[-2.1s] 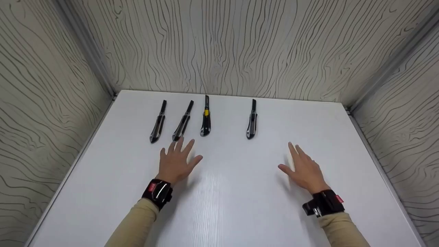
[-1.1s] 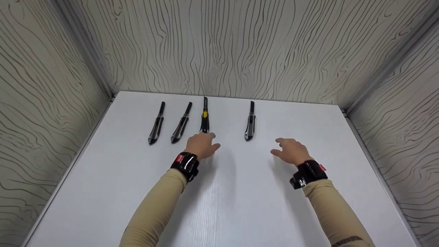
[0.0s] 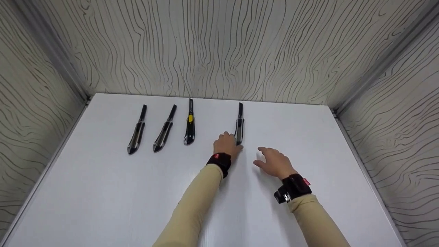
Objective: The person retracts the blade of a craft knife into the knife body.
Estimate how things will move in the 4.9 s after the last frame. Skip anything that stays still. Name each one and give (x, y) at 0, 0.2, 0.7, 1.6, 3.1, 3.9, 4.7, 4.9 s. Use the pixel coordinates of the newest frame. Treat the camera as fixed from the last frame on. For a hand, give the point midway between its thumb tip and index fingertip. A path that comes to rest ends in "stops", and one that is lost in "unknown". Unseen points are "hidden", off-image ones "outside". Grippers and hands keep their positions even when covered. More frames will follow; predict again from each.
silver and black craft knife: (239, 127) (239, 127) (241, 126) (235, 130) (236, 147) (232, 152) stops
left hand: (242, 150) (243, 149) (241, 147) (233, 153) (231, 171) (236, 181) stops

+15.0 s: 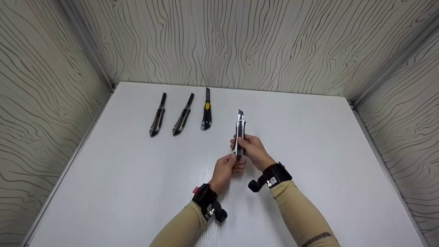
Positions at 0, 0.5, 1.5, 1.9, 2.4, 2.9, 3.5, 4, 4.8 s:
silver and black craft knife: (239, 134) (239, 135) (239, 134) (239, 134) (240, 135) (239, 135) (241, 135) (255, 138) (273, 141)
left hand: (244, 162) (244, 162) (243, 162) (243, 161) (243, 161) (242, 161) (246, 162) (261, 166) (278, 167)
right hand: (241, 144) (241, 144) (240, 145) (240, 146) (241, 146) (240, 147) (244, 146) (260, 149) (279, 151)

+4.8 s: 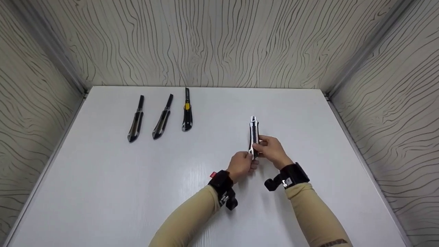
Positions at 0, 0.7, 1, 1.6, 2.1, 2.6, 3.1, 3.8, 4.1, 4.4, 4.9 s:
silver and black craft knife: (254, 137) (259, 134) (266, 136) (269, 138) stops
left hand: (259, 163) (255, 163) (251, 163) (249, 163) (249, 163) (233, 154) (207, 141) (192, 132) stops
right hand: (260, 146) (266, 143) (272, 144) (275, 144) (278, 144) (270, 136) (239, 134) (222, 139) stops

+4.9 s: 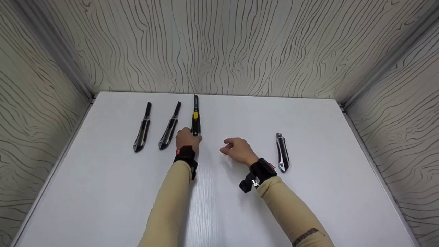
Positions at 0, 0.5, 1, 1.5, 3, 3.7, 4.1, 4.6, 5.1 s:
black craft knife with yellow slider: (195, 119) (196, 120) (196, 121) (201, 118) (233, 140) (235, 144) stops
left hand: (202, 141) (201, 143) (201, 142) (204, 142) (233, 165) (235, 169) (233, 168) (238, 175) (239, 176)
right hand: (227, 152) (229, 154) (231, 155) (234, 156) (239, 145) stops

